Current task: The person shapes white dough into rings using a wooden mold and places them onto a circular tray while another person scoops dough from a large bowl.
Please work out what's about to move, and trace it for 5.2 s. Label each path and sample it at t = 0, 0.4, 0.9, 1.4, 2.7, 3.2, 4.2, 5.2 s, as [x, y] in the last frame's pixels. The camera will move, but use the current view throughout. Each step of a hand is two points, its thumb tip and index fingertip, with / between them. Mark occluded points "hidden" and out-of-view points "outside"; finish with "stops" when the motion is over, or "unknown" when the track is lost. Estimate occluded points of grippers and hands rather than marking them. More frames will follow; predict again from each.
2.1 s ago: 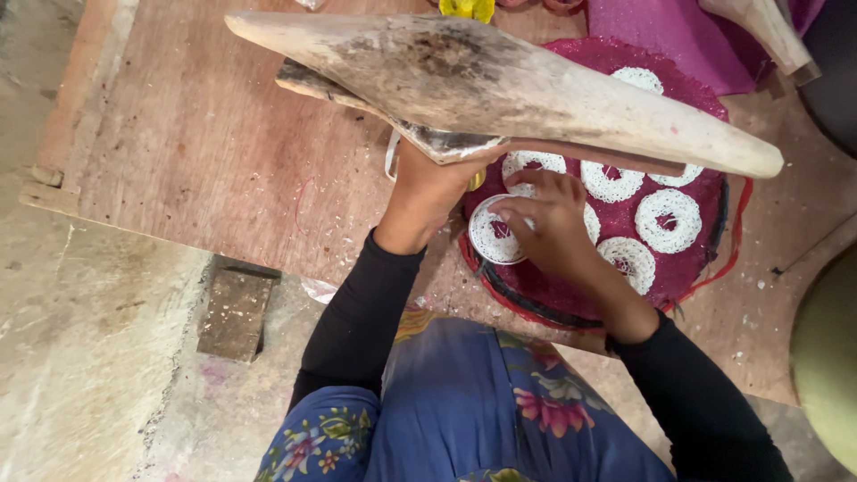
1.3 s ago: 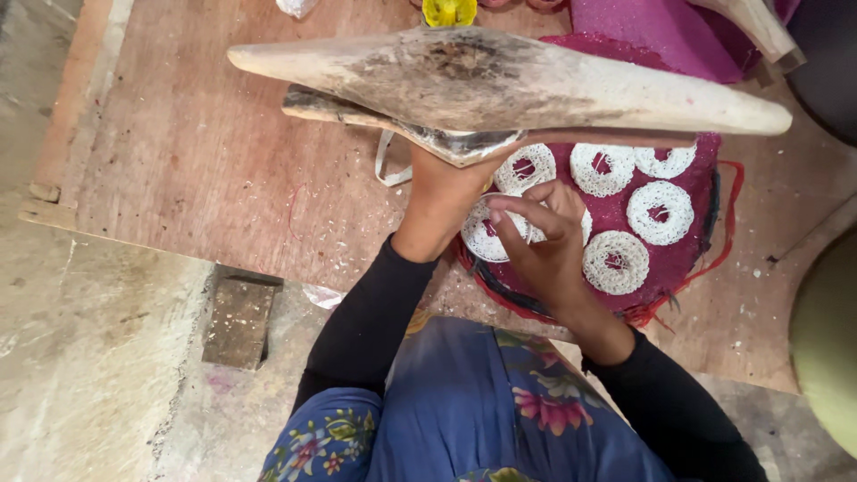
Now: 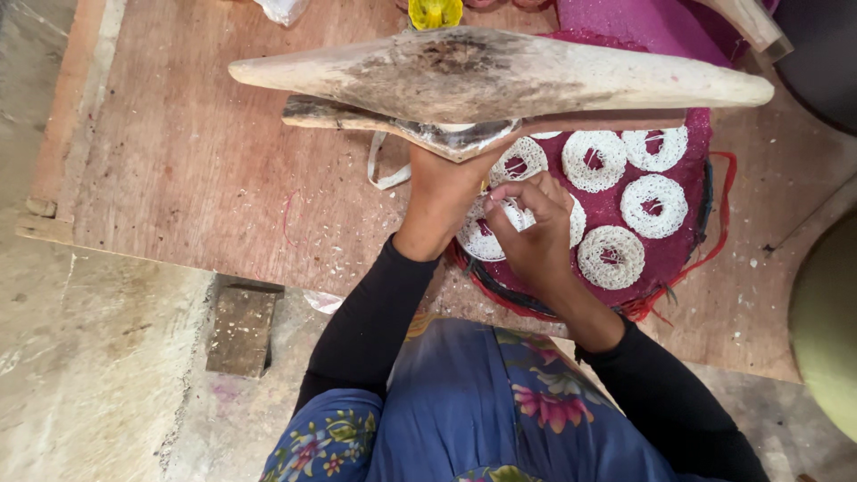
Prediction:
wooden dough press with gold barrel: [459, 86] [451, 83] [347, 97] [346, 108] [374, 109] [383, 119] [338, 84] [260, 76]
white plastic ring mold: [487, 229] [489, 231] [481, 232] [492, 228] [488, 227] [552, 225] [727, 272] [727, 272]
wooden press base with black barrel: hidden hidden hidden hidden hidden hidden outside [588, 180]
wooden press plunger with handle: [743, 16] [743, 16] [743, 16] [743, 16] [743, 16] [743, 16] outside [665, 175]
left hand: [515, 139]/[495, 103] [510, 138]/[484, 94] [424, 134]/[379, 101] [417, 143]/[370, 109] [436, 146]/[402, 115] [437, 149]/[399, 111] [376, 113]/[368, 101] outside
right hand: [486, 209]/[494, 204] [500, 224]/[504, 221] [474, 177]/[477, 170] [506, 224]/[501, 206] [502, 268]/[471, 190] [548, 260]/[546, 171] [714, 17]/outside [695, 245]/[648, 267]

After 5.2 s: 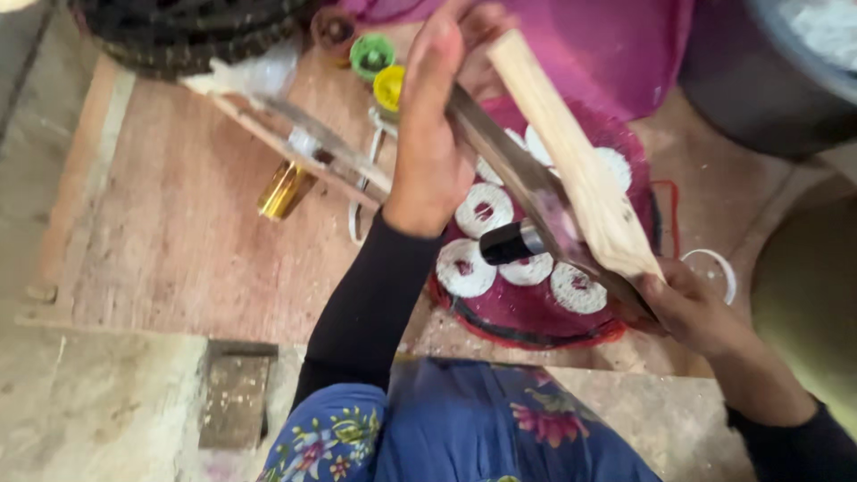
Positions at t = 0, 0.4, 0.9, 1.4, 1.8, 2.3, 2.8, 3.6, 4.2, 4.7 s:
wooden press base with black barrel: [552, 225] [500, 256] [468, 259] [473, 240] [482, 219] [480, 215] [425, 220] [539, 236] [547, 318] [663, 264]
wooden press plunger with handle: [600, 214] [530, 243] [493, 247] [510, 234] [519, 211] [510, 205] [486, 205] [699, 312] [797, 196] [765, 83]
left hand: [446, 46]/[477, 9] [365, 116]/[424, 153] [346, 164]/[377, 192] [323, 141]/[374, 177] [364, 121]/[393, 155] [358, 123]/[387, 156] [517, 233]/[516, 183] [511, 301]/[525, 266] [595, 341]/[621, 293] [656, 206]/[708, 127]
right hand: [655, 273]/[622, 297] [593, 275]/[595, 309] [539, 280]/[587, 309] [565, 263]/[590, 280] [562, 230]/[602, 264] [552, 230]/[592, 244] [555, 236]/[577, 225] [683, 251]/[769, 175] [856, 141]/[838, 111] outside

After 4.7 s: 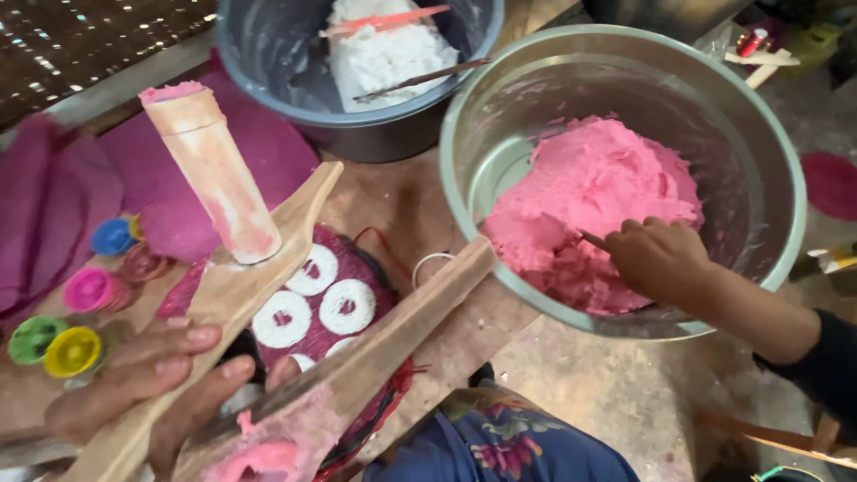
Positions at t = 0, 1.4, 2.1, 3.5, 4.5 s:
wooden press base with black barrel: [274, 445] [339, 385] [311, 415] [267, 450] [431, 316]
wooden press plunger with handle: [244, 248] [300, 227] [274, 253] [231, 300] [339, 217]
dough-coated wooden spatula: [599, 242] [721, 103] [626, 157] [599, 211] [559, 257]
left hand: [260, 382]/[188, 349] [297, 326]/[264, 308] [257, 379]/[229, 336] [220, 450]/[188, 378] [425, 260]/[415, 251]
right hand: [613, 246]/[616, 236] [693, 138]/[693, 131] [637, 157]/[644, 160] [587, 216]/[567, 207] [611, 264]/[584, 236]

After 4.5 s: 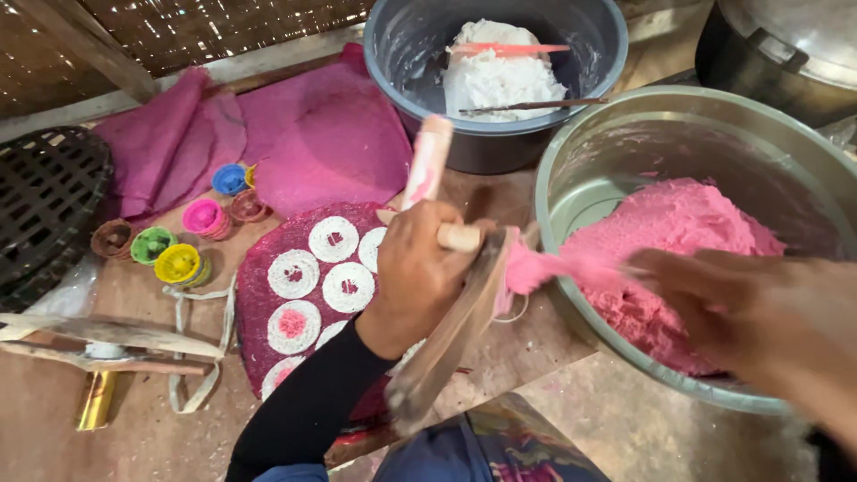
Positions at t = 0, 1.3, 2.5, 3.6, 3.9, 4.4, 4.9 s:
wooden press base with black barrel: [479, 295] [391, 251] [319, 257] [370, 360] [349, 351] [388, 399] [386, 350]
wooden press plunger with handle: [423, 187] [338, 165] [451, 244] [484, 269] [478, 288] [438, 354] [457, 312]
dough-coated wooden spatula: [609, 274] [487, 236] hidden hidden hidden hidden hidden
left hand: [485, 244]/[480, 232] [358, 205]/[349, 205] [388, 248]/[371, 211] [374, 338]/[349, 320] [380, 369]/[352, 334] [416, 422]/[404, 391] [410, 389]/[393, 349]
right hand: [658, 299]/[635, 268] [551, 304]/[540, 270] unknown

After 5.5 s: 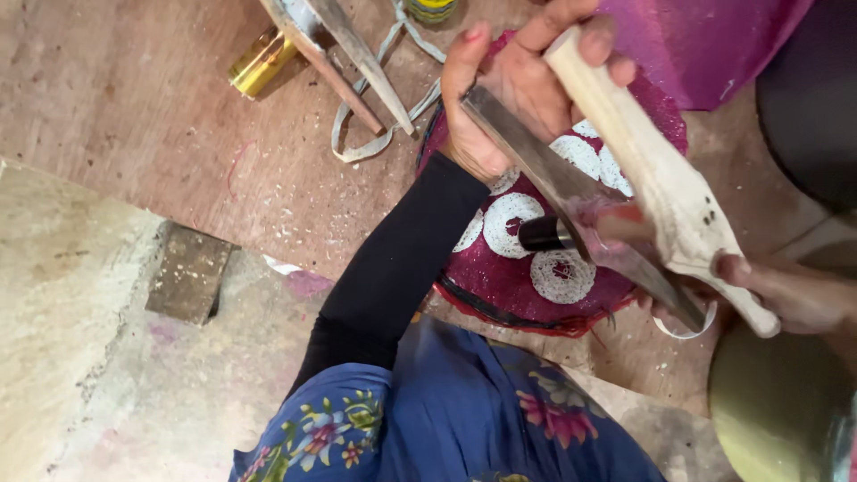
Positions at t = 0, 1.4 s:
wooden press base with black barrel: [584, 225] [776, 187]
wooden press plunger with handle: [676, 217] outside
left hand: [464, 10]/[584, 8] [587, 304]/[590, 274]
right hand: [732, 264]/[666, 276] outside/[776, 270]

